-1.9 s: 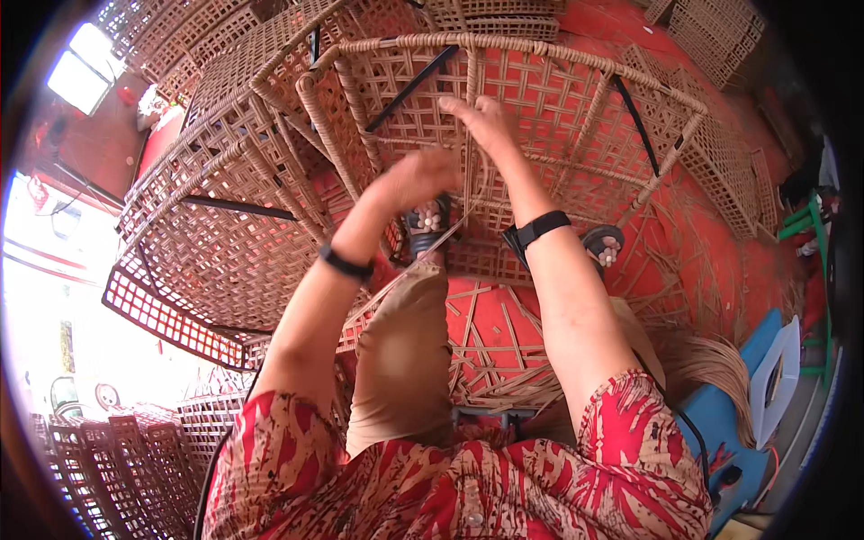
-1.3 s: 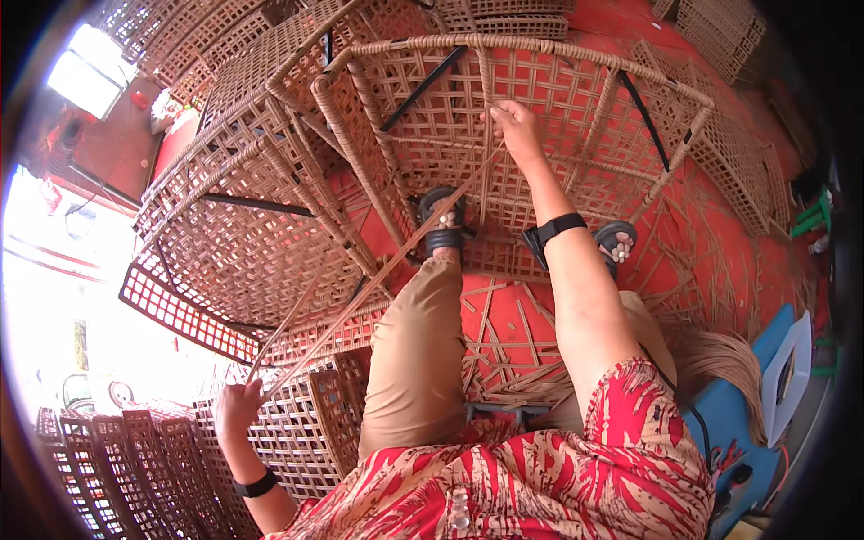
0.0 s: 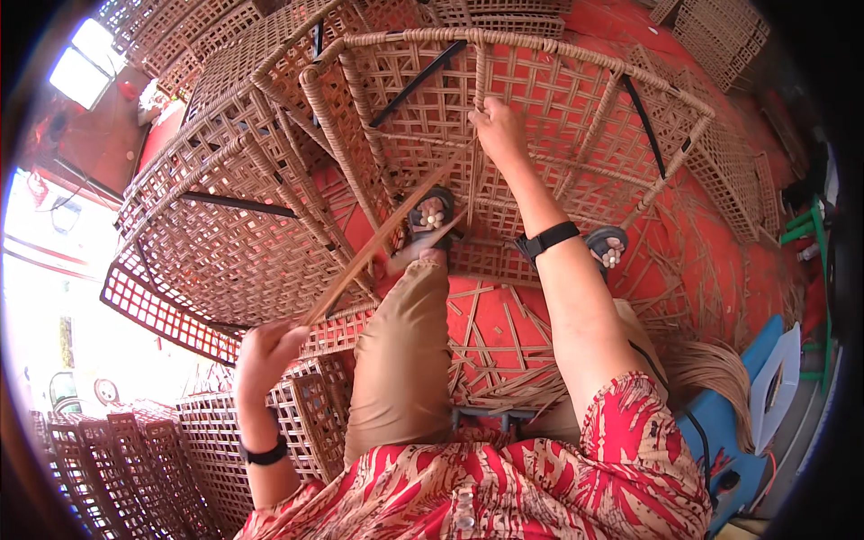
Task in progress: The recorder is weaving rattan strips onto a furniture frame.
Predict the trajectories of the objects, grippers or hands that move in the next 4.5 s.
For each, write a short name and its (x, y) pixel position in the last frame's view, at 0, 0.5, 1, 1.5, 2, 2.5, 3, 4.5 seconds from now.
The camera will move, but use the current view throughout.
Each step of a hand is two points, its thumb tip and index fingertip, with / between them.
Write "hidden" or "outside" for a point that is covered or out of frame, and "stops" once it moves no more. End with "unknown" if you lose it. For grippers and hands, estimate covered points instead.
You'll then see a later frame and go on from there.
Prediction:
long tan rattan strip: (385, 232) (430, 241) (443, 196) (445, 191) (411, 197) (465, 224) (465, 210) (399, 278)
left hand: (299, 328)/(297, 349) (363, 226)/(367, 220) (448, 118)/(460, 105) (453, 116)/(463, 108) (364, 276)/(365, 274) (294, 351)/(285, 357) (478, 110)/(469, 103) (298, 363)/(292, 376)
right hand: (476, 114)/(485, 117) (483, 123)/(482, 128) (474, 115)/(473, 122) (472, 118)/(472, 127) (458, 110)/(472, 110) (481, 112)/(481, 104) (483, 116)/(479, 110) (479, 123)/(479, 111)

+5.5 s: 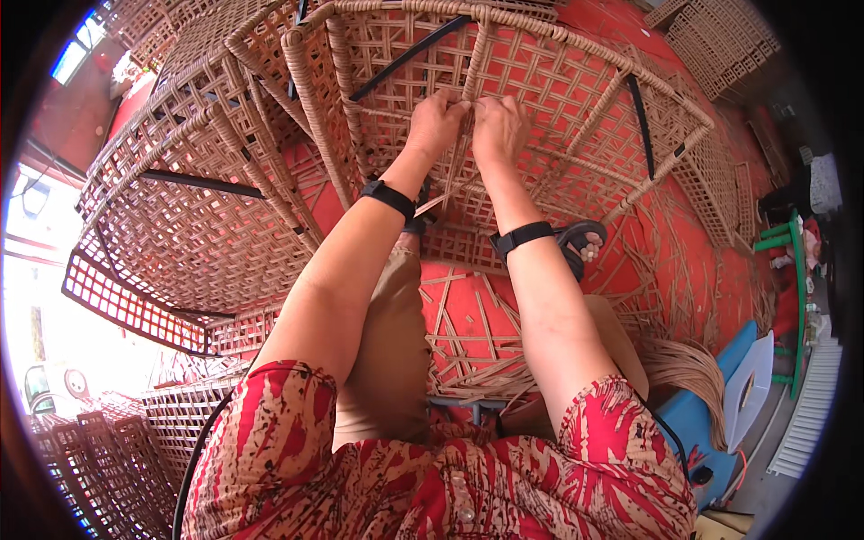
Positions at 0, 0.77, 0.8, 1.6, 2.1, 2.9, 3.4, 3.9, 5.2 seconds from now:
long tan rattan strip: (437, 200) (441, 202) (441, 202) (419, 218) (413, 234) (444, 206) (437, 211) (379, 260) (443, 210)
left hand: (466, 104)/(456, 103) (465, 105)/(457, 100) (465, 105)/(456, 98) (321, 293)/(305, 293) (324, 227)/(321, 219) (467, 116)/(458, 113) (443, 150)/(432, 139) (285, 362)/(276, 383) (465, 112)/(459, 107)
right hand: (479, 105)/(481, 105) (470, 115)/(467, 99) (467, 116)/(465, 99) (454, 120)/(469, 112) (472, 114)/(468, 104) (474, 115)/(471, 105) (449, 115)/(470, 117) (468, 120)/(470, 108) (477, 116)/(474, 112)

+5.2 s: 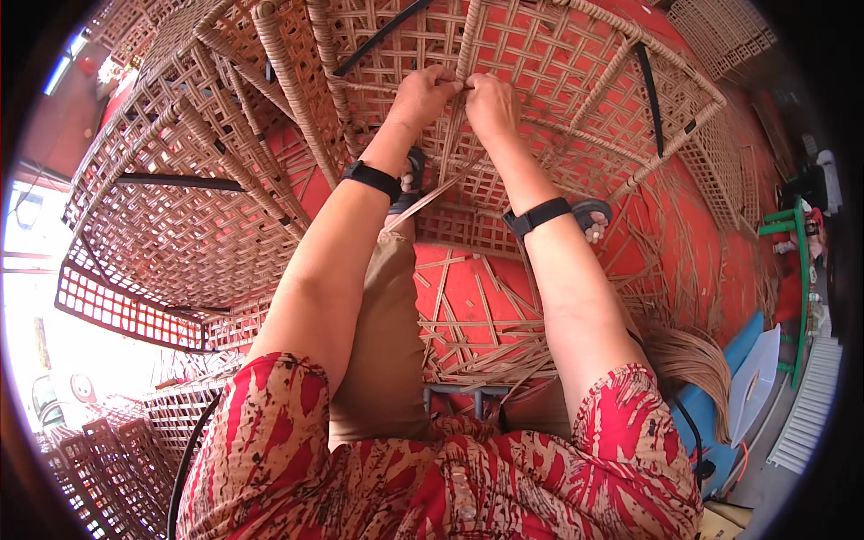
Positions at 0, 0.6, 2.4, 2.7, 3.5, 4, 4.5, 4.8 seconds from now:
long tan rattan strip: (439, 190) (440, 192) (447, 218) (447, 215) (443, 197) (441, 203) (427, 185) (362, 240)
left hand: (459, 86)/(453, 81) (452, 90)/(448, 75) (444, 94)/(451, 83) (453, 105)/(449, 92) (439, 108)/(434, 104) (455, 108)/(454, 116) (389, 240)/(374, 240) (250, 347)/(254, 364)
right hand: (473, 89)/(469, 86) (462, 100)/(463, 70) (462, 137)/(456, 129) (470, 129)/(461, 126) (451, 106)/(446, 115) (458, 109)/(451, 114) (453, 110)/(467, 120) (465, 109)/(466, 107)

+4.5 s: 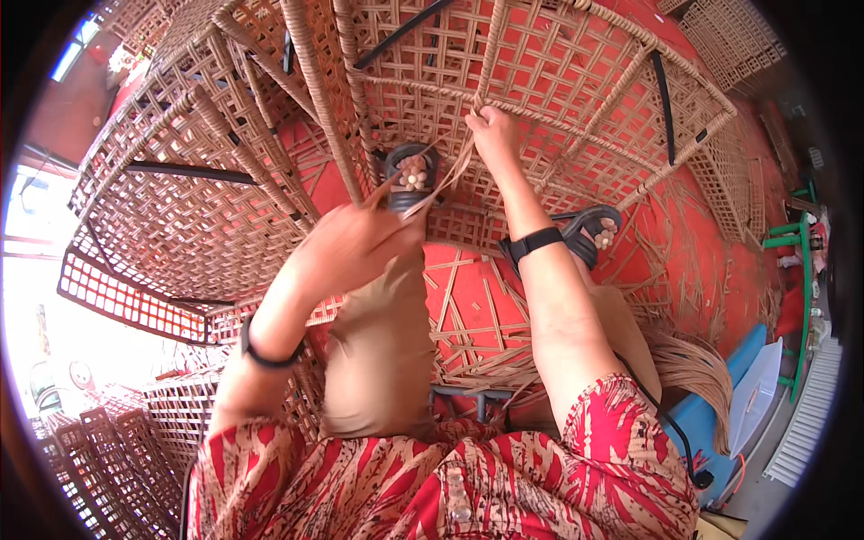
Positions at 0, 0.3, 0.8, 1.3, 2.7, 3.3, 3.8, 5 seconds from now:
long tan rattan strip: (439, 186) (372, 239) (450, 203) (462, 170) (488, 228) (464, 222) (479, 236) (451, 244)
left hand: (400, 240)/(385, 239) (255, 342)/(258, 359) (456, 127)/(458, 113) (450, 215)/(443, 210) (470, 331)/(474, 323) (462, 121)/(469, 107) (453, 142)/(459, 132) (471, 125)/(464, 114)
right hand: (467, 112)/(480, 123) (479, 112)/(479, 109) (470, 117)/(466, 119) (464, 119)/(479, 115) (468, 126)/(484, 118) (480, 119)/(475, 124) (479, 111)/(479, 120) (481, 130)/(481, 125)

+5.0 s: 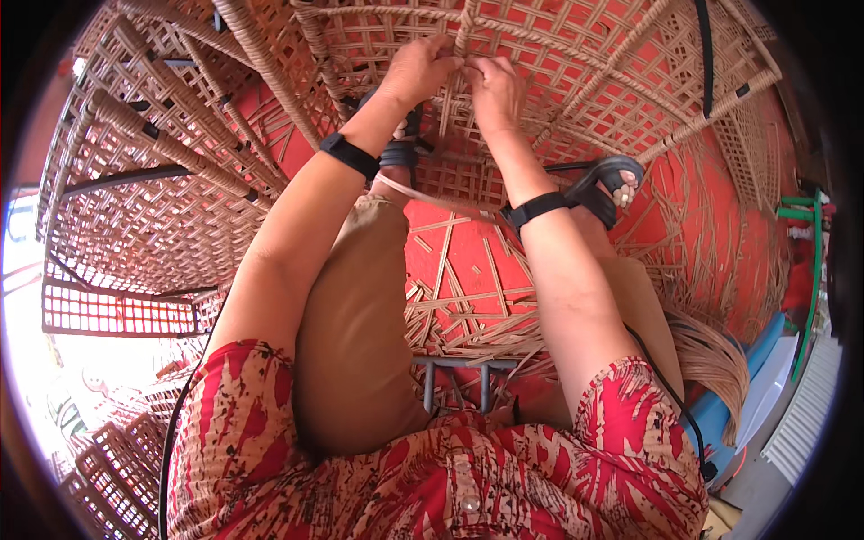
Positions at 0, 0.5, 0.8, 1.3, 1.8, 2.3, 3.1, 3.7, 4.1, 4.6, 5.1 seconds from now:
long tan rattan strip: (443, 204) (432, 210) (451, 161) (436, 231) (438, 225) (438, 213) (453, 125) (485, 166) (471, 159) (465, 152) (476, 149)
left hand: (459, 61)/(450, 49) (443, 80)/(435, 70) (411, 247)/(425, 230) (459, 110)/(456, 100) (457, 57)/(456, 53) (455, 79)/(446, 65) (453, 147)/(439, 141) (451, 95)/(453, 83) (436, 83)/(451, 66) (434, 83)/(441, 67) (485, 227)/(463, 213)
right hand: (473, 67)/(472, 61) (455, 72)/(447, 71) (433, 78)/(454, 76) (449, 73)/(455, 71) (457, 75)/(461, 64) (468, 73)/(465, 69) (444, 81)/(455, 68) (462, 73)/(458, 67) (458, 73)/(454, 66) (450, 76)/(448, 70) (440, 86)/(453, 79)

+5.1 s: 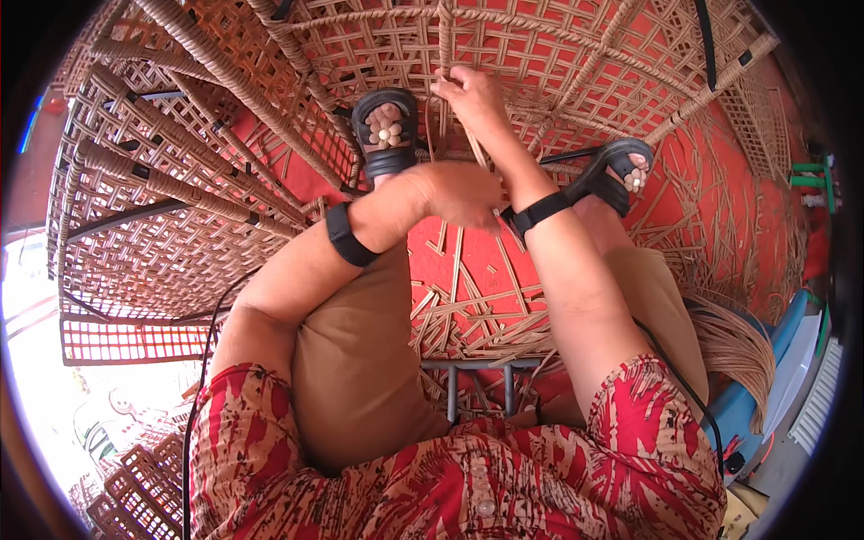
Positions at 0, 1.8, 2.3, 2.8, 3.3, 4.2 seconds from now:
long tan rattan strip: (475, 148) (485, 133) (504, 164) (469, 205) (440, 120) (499, 170)
left hand: (491, 230)/(468, 217) (460, 161)/(452, 155) (535, 290)/(519, 286) (457, 83)/(443, 75) (452, 83)/(442, 75) (537, 342)/(512, 322)
right hand: (432, 86)/(445, 78) (547, 132)/(558, 121) (452, 92)/(456, 84) (464, 83)/(461, 78) (463, 92)/(456, 72) (452, 92)/(458, 84)

